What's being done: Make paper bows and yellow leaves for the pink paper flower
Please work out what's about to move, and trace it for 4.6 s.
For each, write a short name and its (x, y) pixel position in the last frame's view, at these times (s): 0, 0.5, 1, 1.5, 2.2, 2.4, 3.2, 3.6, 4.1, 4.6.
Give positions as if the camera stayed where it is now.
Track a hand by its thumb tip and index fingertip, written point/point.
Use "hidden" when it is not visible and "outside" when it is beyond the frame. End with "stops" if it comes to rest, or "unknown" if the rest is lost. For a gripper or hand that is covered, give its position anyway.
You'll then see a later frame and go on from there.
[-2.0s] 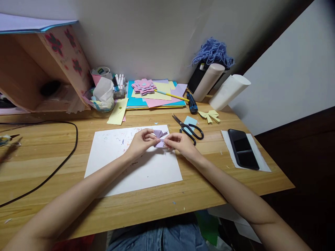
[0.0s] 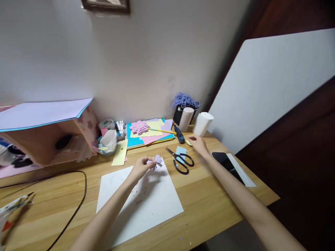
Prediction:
small purple paper bow: (157, 161) (187, 150) (146, 176) (106, 187) (80, 204) stops
yellow paper bow: (189, 142) (195, 141) (158, 157) (112, 170) outside outside outside outside outside outside
white hot glue gun: (9, 211) (9, 211) (9, 211) (9, 211) (9, 211) (9, 211) (31, 218) (42, 232) stops
left hand: (156, 161)/(156, 163) (190, 151)/(188, 153) (145, 175)/(146, 178) (108, 186)/(105, 183) outside/(27, 245) outside outside outside outside outside
right hand: (187, 140)/(186, 139) (197, 138)/(198, 140) (163, 158)/(161, 157) (123, 167)/(124, 167) (34, 240)/(39, 237) (27, 228)/(42, 217) (18, 240)/(18, 245) outside outside outside

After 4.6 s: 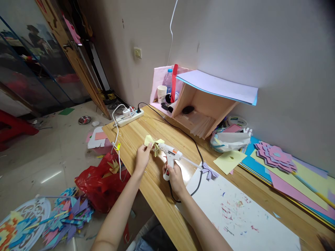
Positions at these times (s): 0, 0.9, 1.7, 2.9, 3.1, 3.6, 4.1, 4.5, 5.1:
small purple paper bow: (209, 172) (209, 172) (218, 168) (254, 169) (254, 171) (253, 171) (250, 173) stops
yellow paper bow: (154, 143) (143, 155) (202, 154) (220, 163) (220, 164) (222, 165) (226, 167) (223, 167) (223, 167)
white hot glue gun: (171, 155) hidden (157, 124) stops
left hand: (153, 143)/(154, 146) (141, 153)/(142, 157) (200, 149)/(200, 153) (225, 168)/(224, 166) (225, 171)/(226, 167) (227, 172)/(227, 169) (228, 169)/(227, 170) (232, 172)/(226, 169) (229, 171)/(224, 170)

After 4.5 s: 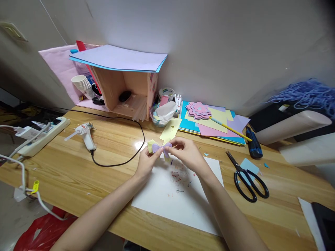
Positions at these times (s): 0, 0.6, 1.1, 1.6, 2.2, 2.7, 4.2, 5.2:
right hand: (167, 148)/(166, 148) (168, 147)/(167, 147) (166, 145)/(169, 146) (168, 143)/(174, 135) (166, 144)/(166, 143) unknown

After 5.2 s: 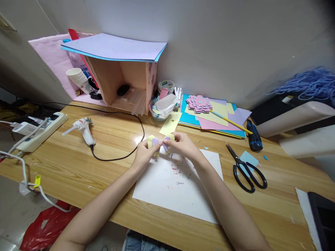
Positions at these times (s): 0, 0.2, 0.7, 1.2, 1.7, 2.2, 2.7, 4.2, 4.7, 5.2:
small purple paper bow: (161, 142) (160, 142) (159, 141) (155, 138) (155, 138) (155, 138) (160, 133) (161, 132) (163, 131) (165, 130)
yellow paper bow: (160, 143) (159, 142) (159, 142) (155, 140) (155, 141) (155, 140) (160, 135) (161, 134) (162, 133) (164, 132)
left hand: (163, 143)/(161, 145) (162, 142)/(159, 145) (161, 142)/(159, 142) (158, 139)/(156, 140) (159, 139)/(157, 138) (161, 142)/(158, 139) (161, 141)/(161, 140) stops

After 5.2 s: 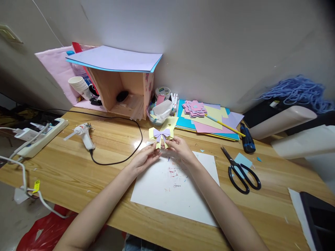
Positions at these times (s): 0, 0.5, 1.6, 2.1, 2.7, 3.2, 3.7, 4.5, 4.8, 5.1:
left hand: (157, 144)/(158, 145) (158, 144)/(159, 143) (161, 147)/(161, 150) (158, 149)/(160, 151) (155, 148)/(158, 147) (157, 147)/(160, 154) (156, 149)/(158, 155) (160, 147)/(160, 151) (160, 148)/(158, 152) (160, 148)/(161, 147)

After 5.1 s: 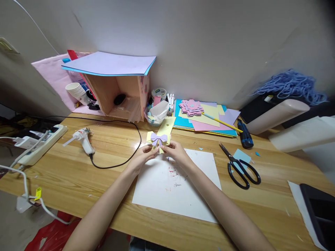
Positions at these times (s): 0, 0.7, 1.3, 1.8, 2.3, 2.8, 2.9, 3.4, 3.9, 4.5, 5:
small purple paper bow: (159, 139) (156, 146) (200, 139) (209, 115) (259, 94) (244, 98) (251, 97) (217, 102) (227, 113) (302, 157) (301, 158)
yellow paper bow: (158, 140) (155, 148) (198, 140) (203, 116) (252, 100) (240, 103) (245, 101) (215, 106) (225, 116) (295, 154) (296, 156)
pink paper flower with yellow stem: (192, 107) (192, 107) (192, 107) (191, 106) (206, 78) (202, 81) (206, 82) (261, 87) (245, 100) (311, 97) (297, 104)
left hand: (158, 148)/(159, 147) (157, 147)/(157, 149) (189, 137)/(184, 141) (192, 117)/(188, 122) (225, 102)/(215, 106) (218, 104)/(206, 108) (223, 104)/(211, 108) (206, 105)/(198, 108) (211, 113)/(204, 115) (289, 153)/(272, 151) (231, 125)/(227, 120)
right hand: (160, 146)/(161, 148) (159, 146)/(159, 148) (199, 133)/(193, 136) (222, 120)/(224, 120) (218, 125)/(215, 127) (213, 129)/(212, 132) (216, 129)/(215, 132) (260, 133)/(259, 136) (263, 142)/(261, 145) (321, 163)/(321, 165) (308, 169)/(305, 169)

